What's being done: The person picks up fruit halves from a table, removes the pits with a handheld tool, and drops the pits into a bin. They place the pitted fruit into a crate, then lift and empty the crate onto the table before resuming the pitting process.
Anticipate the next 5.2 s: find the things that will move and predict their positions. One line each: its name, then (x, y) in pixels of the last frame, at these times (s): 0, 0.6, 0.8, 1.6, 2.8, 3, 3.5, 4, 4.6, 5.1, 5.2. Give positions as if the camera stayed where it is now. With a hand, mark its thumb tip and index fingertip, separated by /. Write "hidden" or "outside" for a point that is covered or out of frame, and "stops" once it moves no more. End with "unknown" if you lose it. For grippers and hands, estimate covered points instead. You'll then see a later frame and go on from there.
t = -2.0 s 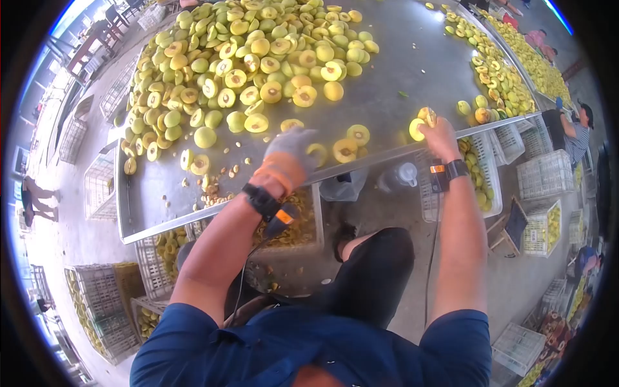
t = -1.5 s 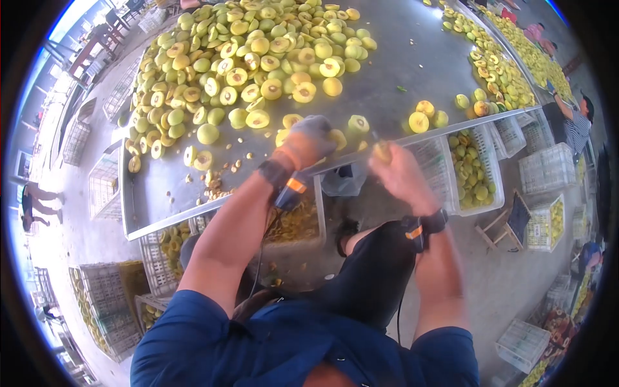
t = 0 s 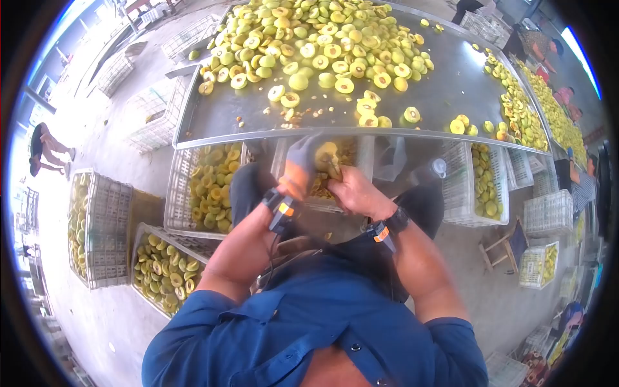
pitting tool with yellow handle: (335, 170) (335, 165) (338, 165) (338, 144) (335, 154) (334, 161) (327, 153) (338, 144) (336, 151) (335, 160) (335, 162)
yellow-green fruit half: (326, 153) (277, 137) hidden hidden hidden hidden hidden hidden hidden hidden hidden
yellow-green fruit half: (290, 100) (290, 100) (290, 100) (315, 103) (289, 129) hidden hidden hidden hidden hidden hidden
yellow-green fruit half: (277, 93) (277, 93) (277, 93) (277, 93) (277, 93) (277, 93) (279, 93) (334, 124) (327, 135) (324, 151) (327, 152)
left hand: (322, 152)/(328, 135) (273, 126)/(274, 117) (232, 132)/(227, 131) (315, 103)/(310, 93) (282, 120)/(283, 114) (222, 126)/(217, 128) (278, 95)/(273, 90) (331, 130)/(322, 120) (324, 137)/(317, 128) (323, 133)/(319, 131) (328, 137)/(327, 133)
right hand: (326, 187)/(328, 189) (326, 174)/(333, 181) (330, 173)/(337, 180) (332, 149)/(332, 147) (327, 161)/(337, 171) (324, 168)/(332, 177) (321, 158)/(322, 163) (335, 151)/(338, 149) (326, 159)/(324, 161) (313, 175)/(316, 182) (315, 177)/(320, 184)

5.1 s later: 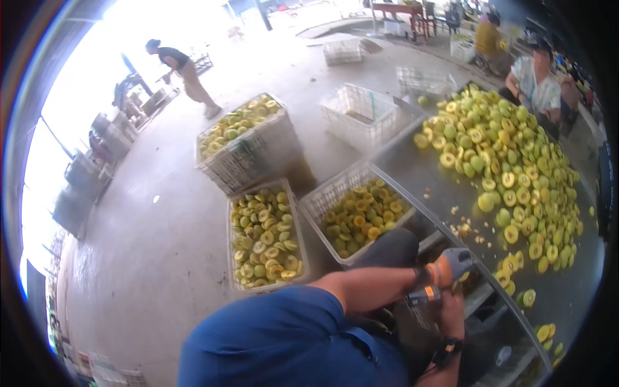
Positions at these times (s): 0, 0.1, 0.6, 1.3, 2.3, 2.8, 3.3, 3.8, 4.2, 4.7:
pitting tool with yellow handle: (462, 288) (460, 289) (454, 292) (502, 304) (514, 262) (471, 285) (460, 291) (466, 287) (449, 291) (445, 289)
yellow-green fruit half: (463, 276) (464, 279) (445, 249) hidden hidden hidden hidden hidden hidden hidden
yellow-green fruit half: (502, 278) (502, 278) (502, 278) (502, 278) (501, 267) (470, 262) (462, 272) (457, 273) (452, 275) (450, 272)
left hand: (473, 261)/(472, 257) (474, 268)/(475, 263) (450, 235)/(449, 231) (345, 209)/(344, 209) (466, 254)/(472, 237) (469, 264)/(472, 253) (460, 277)/(464, 264) (453, 277)/(463, 263) (448, 278)/(456, 267) (452, 264)/(457, 261)
right hand: (443, 286)/(439, 292) (443, 289)/(440, 296) (445, 292)/(445, 301) (494, 302)/(492, 309) (504, 266)/(509, 263) (465, 286)/(471, 287) (454, 294)/(459, 293) (458, 284)/(458, 279) (443, 297)/(451, 297) (436, 290)/(439, 290)

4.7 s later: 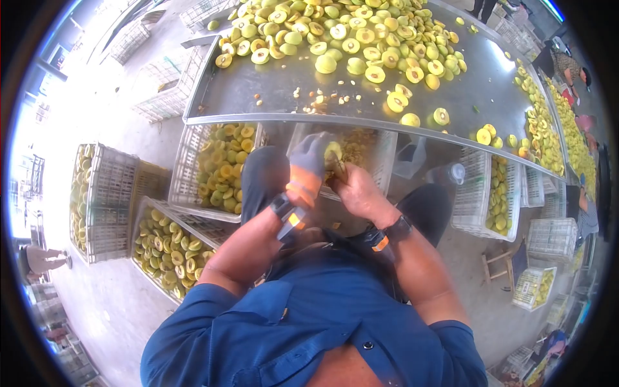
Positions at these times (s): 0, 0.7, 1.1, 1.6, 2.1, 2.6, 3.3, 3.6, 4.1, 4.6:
pitting tool with yellow handle: (340, 171) (347, 163) (366, 157) (403, 90) (379, 107) (347, 162) (335, 180) (337, 181) (355, 170) (414, 107)
yellow-green fruit half: (333, 152) (341, 143) (265, 131) hidden hidden hidden hidden hidden hidden hidden
yellow-green fruit half: (398, 102) (398, 102) (398, 102) (394, 100) (355, 112) (333, 146) (331, 159) (340, 159) (310, 138) hidden
left hand: (327, 145)/(331, 136) (338, 127)/(337, 125) (255, 115)/(258, 111) (225, 126)/(226, 120) (331, 111)/(330, 99) (333, 138)/(333, 123) (326, 150)/(331, 132) (341, 142)/(342, 142) (302, 129)/(305, 113) (213, 123)/(212, 117)
right hand: (332, 180)/(335, 176) (338, 172)/(345, 180) (360, 162)/(366, 169) (397, 99)/(405, 95) (363, 112)/(360, 121) (341, 173)/(340, 164) (325, 194)/(332, 198) (328, 191)/(337, 199) (347, 177)/(353, 187) (409, 115)/(417, 112)

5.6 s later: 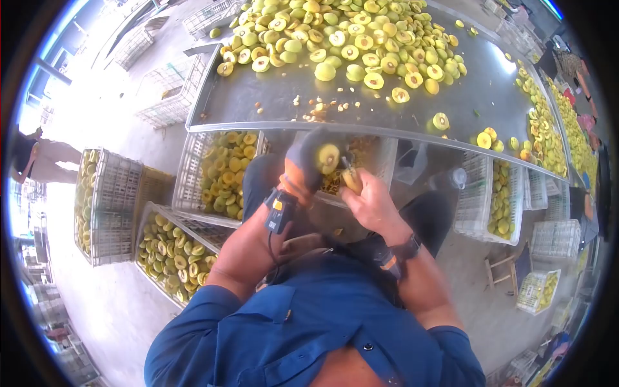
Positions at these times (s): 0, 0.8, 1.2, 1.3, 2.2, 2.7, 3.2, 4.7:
pitting tool with yellow handle: (352, 179) (355, 165) (360, 172) (354, 177) (356, 174) (338, 180) (331, 187) (365, 187)
yellow-green fruit half: (328, 158) (336, 158) (332, 156) (335, 156) (342, 152) (344, 154) (345, 161) (251, 196)
left hand: (336, 152)/(340, 137) (336, 152)/(338, 137) (326, 157)/(331, 145) (329, 155)/(332, 144) (342, 158)/(337, 144) (333, 134)/(330, 132) (336, 147)/(342, 134) (241, 190)/(235, 175)
right hand: (344, 188)/(346, 178) (341, 173)/(339, 167) (352, 178)/(356, 170) (348, 184)/(356, 180) (338, 186)/(339, 178) (322, 190)/(324, 187) (324, 195)/(327, 203) (359, 195)/(366, 203)

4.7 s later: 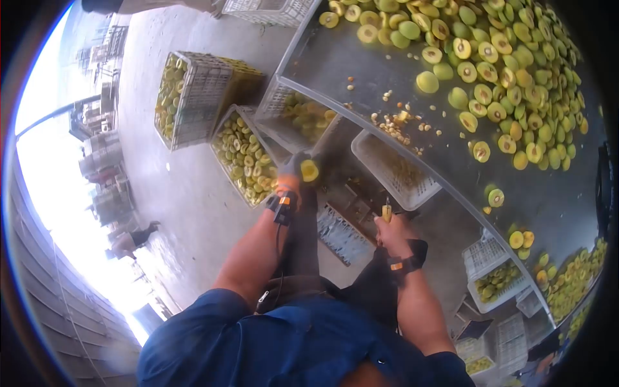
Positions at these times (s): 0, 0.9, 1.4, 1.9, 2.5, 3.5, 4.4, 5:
pitting tool with yellow handle: (387, 212) (326, 182) (322, 180) (285, 138) (229, 105) (230, 119) (234, 115) (221, 199)
white plastic crate: (246, 157) (246, 157) (246, 157) (246, 157) (246, 157) (242, 166) (232, 159) (185, 186)
left hand: (304, 164)/(303, 150) (265, 199)/(268, 200) (263, 198)/(271, 197) (238, 203)/(245, 204) (268, 205)/(273, 202) (244, 212)/(253, 209) (217, 207)/(223, 208) (165, 168)/(172, 172)
right hand: (377, 216)/(379, 222) (318, 190)/(328, 194) (314, 186)/(326, 189) (277, 146)/(289, 147) (229, 110)/(233, 106) (231, 126)/(238, 120) (229, 123)/(237, 118) (218, 203)/(221, 200)

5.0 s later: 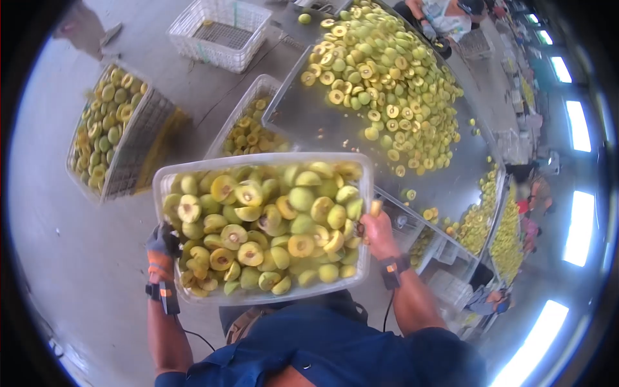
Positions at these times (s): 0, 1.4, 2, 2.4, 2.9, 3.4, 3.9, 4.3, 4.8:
pitting tool with yellow handle: (376, 207) hidden (460, 179) (455, 182) (457, 176) (454, 173) (459, 169) (489, 164) (502, 160)
white plastic crate: (263, 228) (382, 158) (382, 152) (374, 149) (371, 148) (368, 154) (373, 152) (412, 156) (429, 145)
left hand: (163, 220)/(173, 225) (335, 81)/(334, 85) (285, 112)/(284, 110) (299, 117)/(302, 114) (287, 126)/(289, 125) (277, 136)/(278, 135) (278, 146)/(279, 144) (315, 152)/(314, 148) (336, 131)/(335, 128)
right hand: (362, 216)/(357, 215) (448, 165)/(439, 167) (452, 173)/(447, 173) (447, 175)/(440, 175) (449, 169)/(440, 165) (450, 171)/(440, 166) (456, 168)/(447, 166) (484, 160)/(473, 154) (498, 155)/(487, 148)

